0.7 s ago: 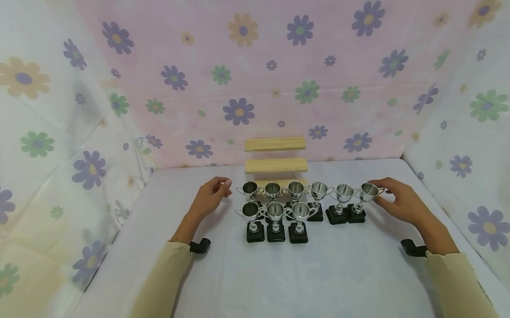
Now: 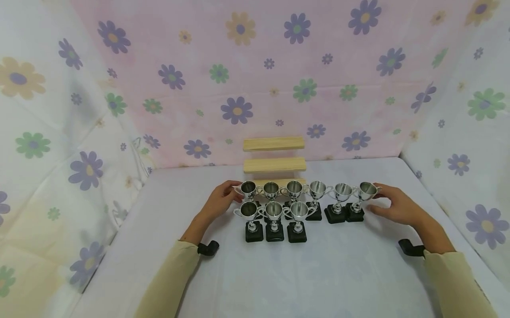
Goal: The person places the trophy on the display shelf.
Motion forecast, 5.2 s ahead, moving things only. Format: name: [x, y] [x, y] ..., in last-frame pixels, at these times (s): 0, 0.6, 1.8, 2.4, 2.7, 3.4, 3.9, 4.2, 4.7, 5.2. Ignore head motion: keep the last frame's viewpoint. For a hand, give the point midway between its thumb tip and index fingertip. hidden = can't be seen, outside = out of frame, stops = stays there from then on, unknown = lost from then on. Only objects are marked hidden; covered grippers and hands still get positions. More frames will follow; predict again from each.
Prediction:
small silver trophy with black base: [362, 201] [361, 201] [363, 200] [367, 194] [369, 187] [364, 160] [352, 144] [344, 136] [328, 128] [309, 124]
right hand: [359, 201] [350, 206] [353, 202] [359, 197] [360, 190] [356, 164] [346, 149] [337, 141] [322, 131] [303, 128]

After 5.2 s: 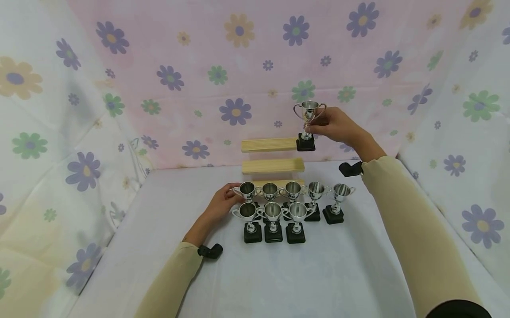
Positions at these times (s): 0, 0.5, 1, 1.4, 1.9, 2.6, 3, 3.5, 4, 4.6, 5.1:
small silver trophy with black base: [308, 125] [289, 124] [275, 124] [267, 125] [262, 125] [257, 126] stops
right hand: [301, 130] [283, 128] [269, 127] [261, 127] [255, 126] [250, 128] [248, 129] [247, 129] [247, 128] [259, 123] [274, 125]

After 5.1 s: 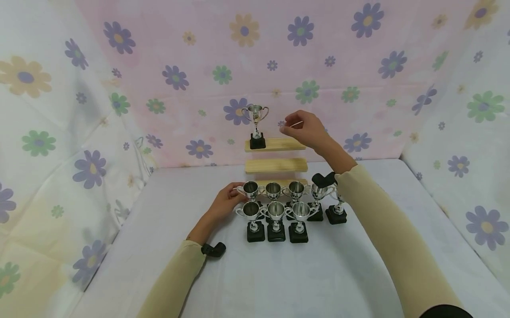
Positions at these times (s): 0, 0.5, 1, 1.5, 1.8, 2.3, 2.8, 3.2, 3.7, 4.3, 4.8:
right hand: [278, 125] [299, 137] [317, 151] [328, 168] [335, 174] [339, 187] [335, 198] [333, 201] [332, 202] [335, 198] [336, 194]

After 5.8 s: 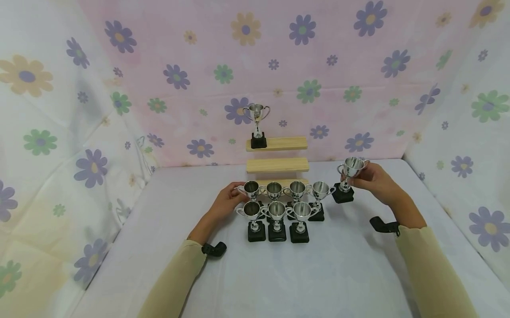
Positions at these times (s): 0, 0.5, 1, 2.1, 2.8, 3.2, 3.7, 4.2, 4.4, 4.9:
small silver trophy with black base: [348, 179] [345, 163] [339, 147] [313, 130] [297, 126] [287, 126] [280, 128] stops
right hand: [340, 179] [337, 163] [332, 146] [307, 130] [291, 126] [281, 126] [275, 127] stops

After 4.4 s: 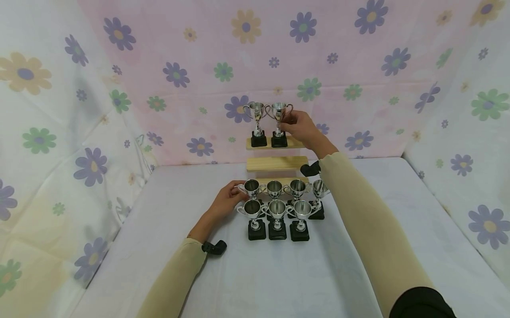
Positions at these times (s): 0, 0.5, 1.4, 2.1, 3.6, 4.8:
right hand: [274, 124] [273, 124] [287, 121] [302, 133] [315, 189] [310, 198]

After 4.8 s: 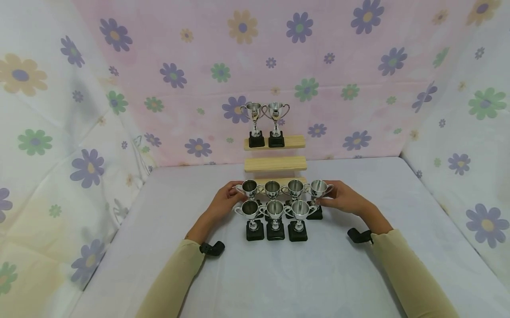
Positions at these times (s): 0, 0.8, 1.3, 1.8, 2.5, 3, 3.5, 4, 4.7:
small silver trophy with black base: [316, 199] [317, 192] [320, 179] [317, 161] [309, 140] [306, 130] [301, 126] [297, 125] [296, 124]
right hand: [307, 198] [308, 192] [312, 179] [310, 161] [303, 141] [300, 130] [296, 126] [292, 124] [290, 124]

